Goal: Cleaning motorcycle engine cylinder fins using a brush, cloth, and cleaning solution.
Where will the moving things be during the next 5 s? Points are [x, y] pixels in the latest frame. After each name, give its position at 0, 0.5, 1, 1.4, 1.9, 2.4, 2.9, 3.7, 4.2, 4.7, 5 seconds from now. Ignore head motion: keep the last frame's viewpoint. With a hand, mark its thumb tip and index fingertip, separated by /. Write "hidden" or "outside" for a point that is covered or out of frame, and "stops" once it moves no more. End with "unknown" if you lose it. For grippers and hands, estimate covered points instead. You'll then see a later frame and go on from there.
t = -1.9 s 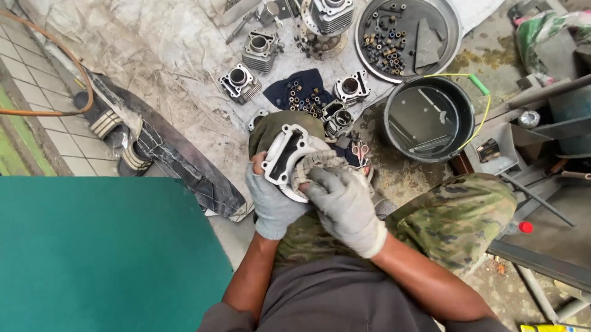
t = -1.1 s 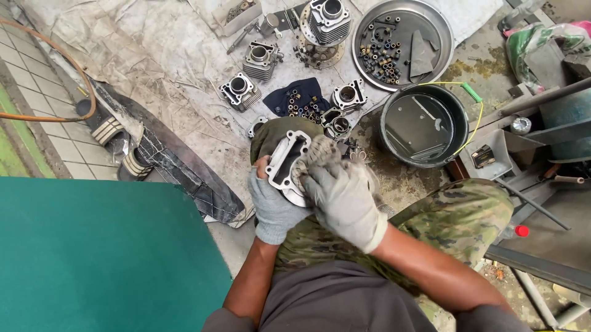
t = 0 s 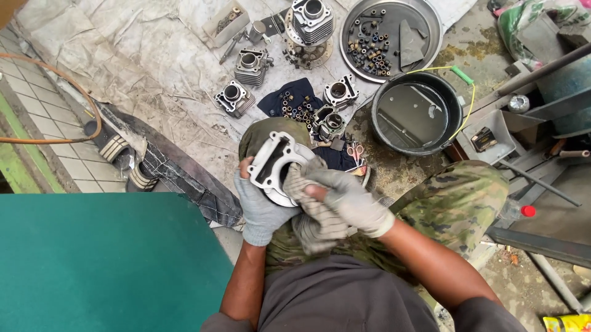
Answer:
finned aluminium engine cylinder: [282, 169] [281, 178] [276, 174] [276, 177] [252, 176] [235, 180] [242, 171] [259, 166] [278, 169] [274, 172] [278, 168]
dirty checked rag: [314, 210] [338, 204] [322, 183] [317, 182] [319, 196] [337, 189] stops
small grey piece of sandpaper: [338, 145] [338, 145] [338, 145] [338, 145] [338, 145] [338, 145] [338, 144] [355, 129] hidden hidden hidden
left hand: [307, 189]/[263, 159] [309, 199]/[249, 172] [297, 200]/[239, 159] [302, 208]/[268, 159] [280, 204]/[240, 157] [260, 202]/[205, 166] [264, 193]/[209, 161] [227, 163]/[236, 143] [267, 165]/[272, 145] [276, 148]/[270, 135] [276, 145]/[274, 135]
right hand: [308, 183]/[302, 175] [328, 186]/[325, 179] [316, 166]/[313, 156] [307, 171]/[303, 161] [314, 183]/[314, 179] [338, 162]/[344, 155] [334, 150]/[337, 149] [350, 136]/[344, 128] [304, 205]/[294, 197] [287, 207]/[282, 197] [312, 222]/[286, 201]

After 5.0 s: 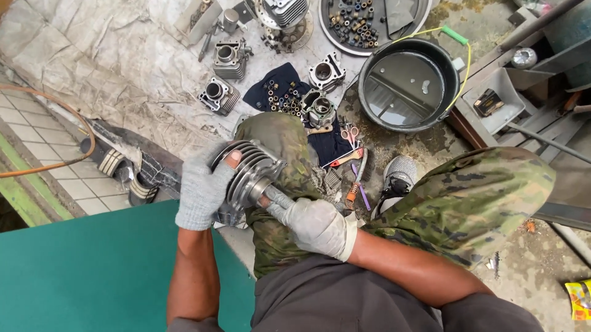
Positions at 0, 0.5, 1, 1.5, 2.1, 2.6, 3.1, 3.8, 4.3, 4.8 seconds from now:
finned aluminium engine cylinder: [248, 174] [268, 169] [274, 168] [271, 168] [278, 169] [276, 166] [279, 168] [278, 165] [271, 171] [277, 169]
left hand: [241, 151]/[240, 140] [257, 141]/[257, 135] [261, 139]/[262, 135] [262, 142]/[263, 137] [265, 138]/[266, 134] [260, 133]/[261, 131] [267, 133]/[266, 130] [270, 132]/[269, 131] [255, 139]/[255, 137] [265, 138]/[262, 136]
right hand: [300, 220]/[270, 202] [308, 217]/[285, 207] [297, 184]/[292, 176] [311, 211]/[294, 202] [319, 214]/[298, 202] [295, 204]/[293, 192] [321, 223]/[294, 197] [303, 196]/[290, 184] [301, 224]/[283, 197] [290, 219]/[285, 202]

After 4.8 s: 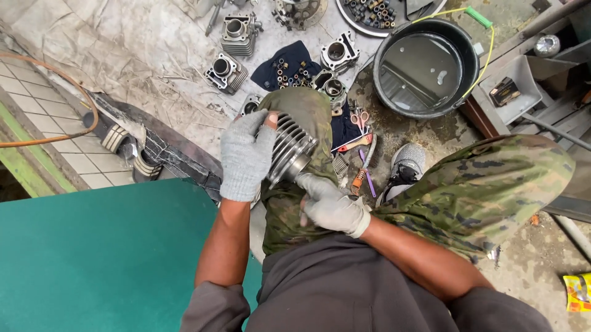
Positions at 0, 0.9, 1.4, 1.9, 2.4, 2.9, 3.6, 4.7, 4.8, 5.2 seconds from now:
finned aluminium engine cylinder: [288, 148] [285, 149] [275, 143] [271, 148] [275, 148] [273, 156] [278, 149] [278, 150] [276, 155] [273, 151]
left hand: [277, 116]/[273, 114] [273, 116]/[268, 114] [263, 144]/[243, 119] [286, 177]/[235, 144] [290, 176]/[241, 149] [289, 180]/[240, 150] [294, 174]/[244, 148] [294, 173]/[243, 148] [296, 174]/[243, 150] [287, 178]/[235, 161]
right hand: [298, 201]/[294, 184] [325, 199]/[296, 176] [303, 178]/[299, 172] [323, 189]/[304, 177] [318, 184]/[298, 175] [327, 192]/[298, 177] [315, 182]/[293, 169] [320, 181]/[305, 175] [329, 193]/[301, 178] [309, 207]/[288, 178]

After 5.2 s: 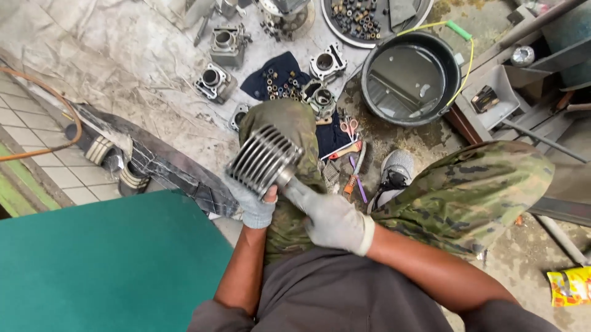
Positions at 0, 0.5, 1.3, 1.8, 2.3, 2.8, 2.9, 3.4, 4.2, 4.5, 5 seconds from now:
finned aluminium engine cylinder: [265, 160] [270, 156] [270, 154] [269, 157] [273, 154] [267, 162] [266, 158] [274, 157] [273, 152] [278, 153] [269, 153]
left hand: [280, 187]/[226, 172] [291, 179]/[240, 156] [284, 183]/[229, 166] [277, 200]/[239, 156] [292, 178]/[240, 153] [283, 188]/[229, 166] [279, 191]/[225, 169] [291, 183]/[238, 157] [288, 179]/[232, 156] [297, 178]/[247, 148] [286, 175]/[231, 151]
right hand: [302, 216]/[281, 188] [307, 180]/[299, 179] [298, 198]/[293, 185] [323, 190]/[297, 182] [311, 195]/[299, 182] [305, 222]/[284, 185] [298, 216]/[285, 183] [278, 199]/[251, 193] [296, 188]/[297, 182] [324, 190]/[306, 181] [298, 191]/[292, 176]

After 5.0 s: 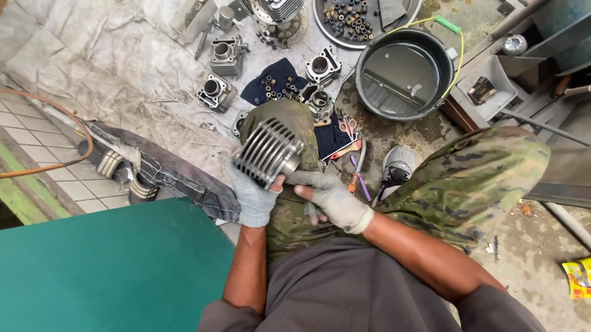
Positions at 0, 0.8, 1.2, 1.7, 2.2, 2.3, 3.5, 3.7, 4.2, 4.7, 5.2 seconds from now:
finned aluminium engine cylinder: [268, 154] [267, 154] [268, 156] [266, 157] [272, 159] [268, 155] [270, 147] [271, 146] [279, 144] [280, 141] [275, 141]
small grey piece of sandpaper: hidden [281, 120] [298, 141] [266, 200] hidden hidden hidden hidden hidden hidden hidden
left hand: [286, 174]/[232, 154] [268, 177]/[236, 138] [252, 159]/[237, 147] [270, 127]/[271, 120] [275, 128]/[273, 120] [272, 135]/[259, 119] [292, 155]/[265, 115] [293, 156]/[264, 114] [306, 151]/[277, 111] [303, 150]/[277, 107] [293, 150]/[269, 109]
right hand: [297, 188]/[290, 174] [293, 132]/[282, 123] [305, 167]/[300, 146] [274, 219]/[268, 205] [298, 173]/[285, 168] [295, 169]/[284, 164] [294, 190]/[270, 166] [290, 193]/[270, 167] [321, 181]/[302, 171] [304, 170]/[298, 162] [299, 191]/[288, 169]

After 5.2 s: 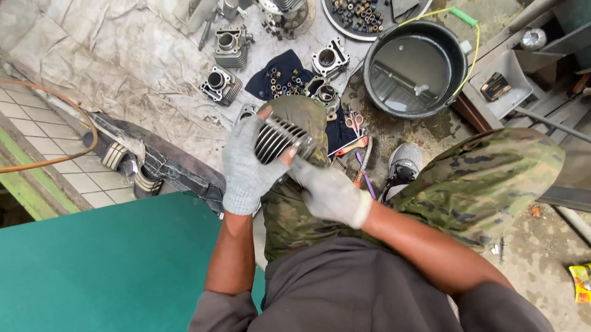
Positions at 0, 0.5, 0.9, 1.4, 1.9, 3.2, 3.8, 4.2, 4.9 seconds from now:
finned aluminium engine cylinder: [279, 141] [278, 141] [276, 140] [273, 141] [280, 143] [290, 143] [286, 142] [281, 146] [270, 151]
left hand: [297, 151]/[272, 108] [295, 154]/[271, 111] [290, 146]/[266, 106] [289, 149]/[262, 108] [295, 153]/[270, 111] [310, 152]/[287, 110] [305, 151]/[283, 109] [296, 155]/[271, 115] [277, 155]/[245, 132]
right hand: [303, 190]/[292, 167] [303, 196]/[280, 171] [296, 183]/[292, 175] [305, 196]/[293, 178] [298, 185]/[288, 166] [312, 180]/[305, 165] [315, 187]/[304, 175] [301, 198]/[287, 167] [267, 203]/[256, 187]

